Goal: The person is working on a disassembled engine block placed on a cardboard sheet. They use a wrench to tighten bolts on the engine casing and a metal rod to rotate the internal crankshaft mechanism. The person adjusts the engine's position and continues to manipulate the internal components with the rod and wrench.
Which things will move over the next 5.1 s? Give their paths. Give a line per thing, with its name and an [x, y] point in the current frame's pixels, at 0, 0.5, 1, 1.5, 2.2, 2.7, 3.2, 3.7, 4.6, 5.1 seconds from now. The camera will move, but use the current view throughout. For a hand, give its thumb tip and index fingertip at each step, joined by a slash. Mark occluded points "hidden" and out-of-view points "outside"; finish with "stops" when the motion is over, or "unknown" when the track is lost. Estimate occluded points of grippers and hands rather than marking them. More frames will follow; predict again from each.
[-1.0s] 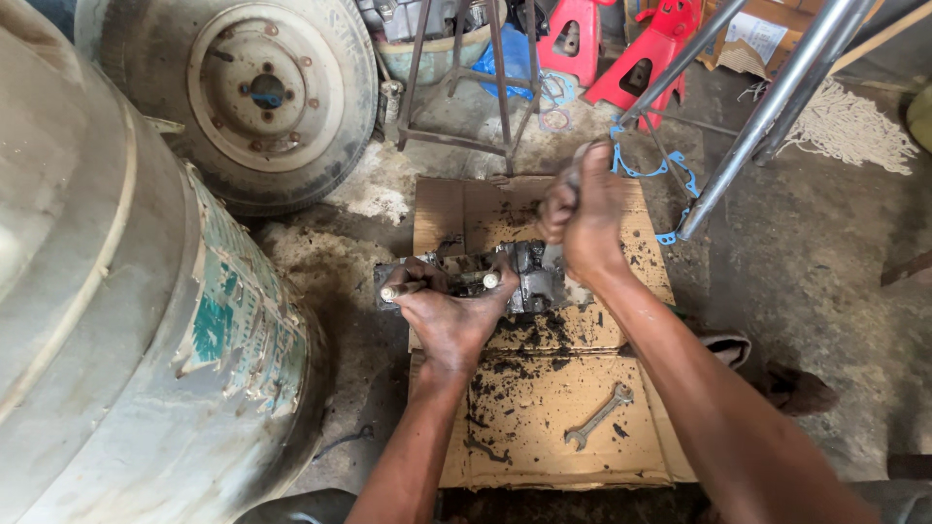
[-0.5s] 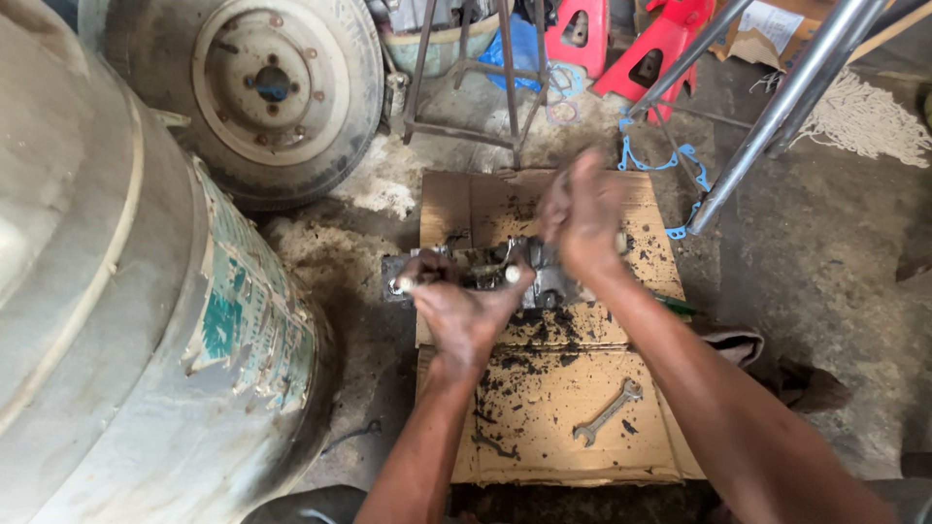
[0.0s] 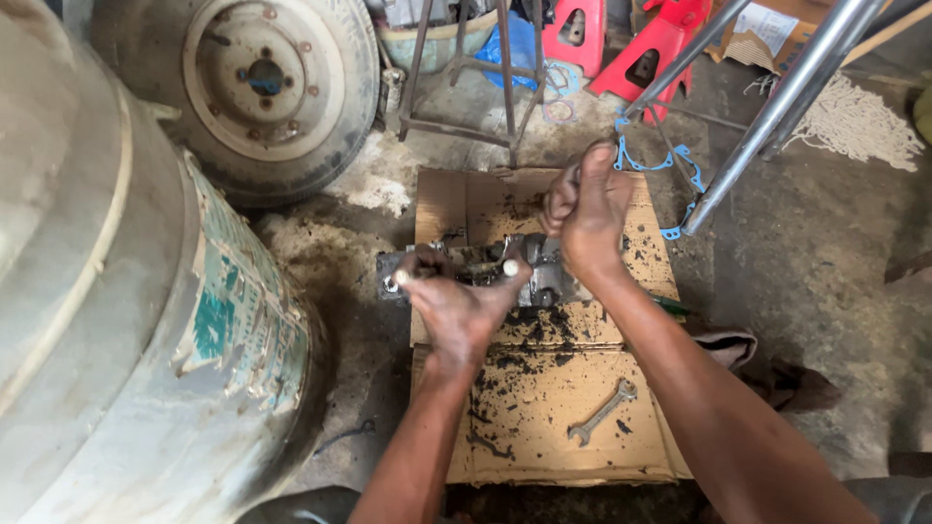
large steel wrench: [572, 196] [544, 212] [580, 219] [618, 237] [587, 211] [554, 191] [558, 194] [561, 208] [567, 221] [607, 244]
left hand: [510, 247]/[428, 236] [522, 257]/[425, 239] [519, 247]/[414, 231] [510, 256]/[420, 243] [515, 247]/[446, 237] [535, 254]/[454, 218] [541, 258]/[459, 226] [542, 255]/[465, 222] [538, 248]/[474, 225] [542, 257]/[474, 231]
right hand: [558, 178]/[548, 213] [565, 165]/[547, 213] [625, 168]/[596, 215] [696, 175]/[647, 217] [617, 148]/[588, 197] [558, 144]/[547, 174] [576, 139]/[566, 188] [578, 159]/[573, 215] [586, 184]/[575, 224] [672, 201]/[617, 244]

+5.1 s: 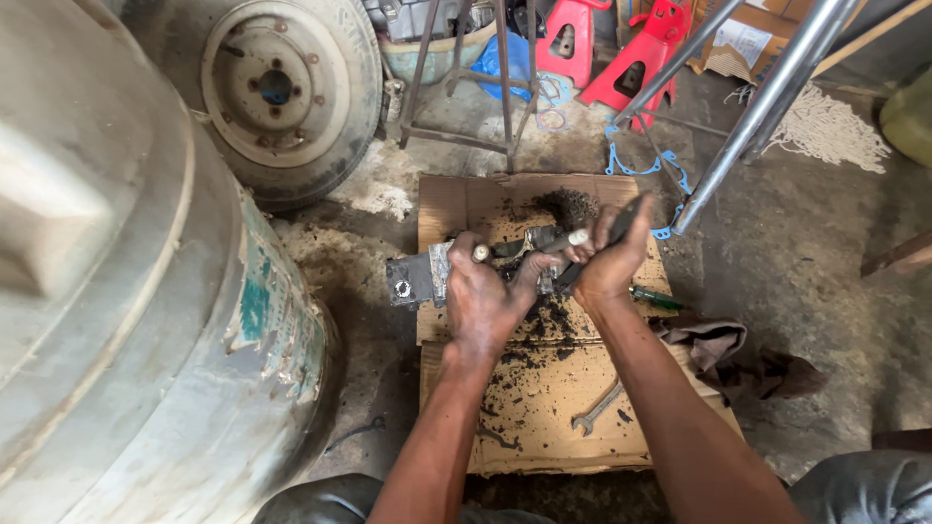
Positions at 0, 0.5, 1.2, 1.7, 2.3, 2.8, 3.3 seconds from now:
large steel wrench: [601, 243] [582, 257] [596, 308] [579, 330] [564, 353] [566, 329] [571, 331]
left hand: [543, 255]/[478, 233] [528, 250]/[474, 231] [529, 257]/[448, 231] [544, 262]/[454, 242] [531, 259]/[458, 246] [534, 268]/[456, 248] [533, 269]/[458, 259]
right hand: [659, 202]/[611, 243] [608, 234]/[574, 257] [610, 290]/[571, 311] [573, 350]/[577, 324] [556, 346]/[563, 334] [568, 329]/[558, 317] [551, 333]/[555, 312]

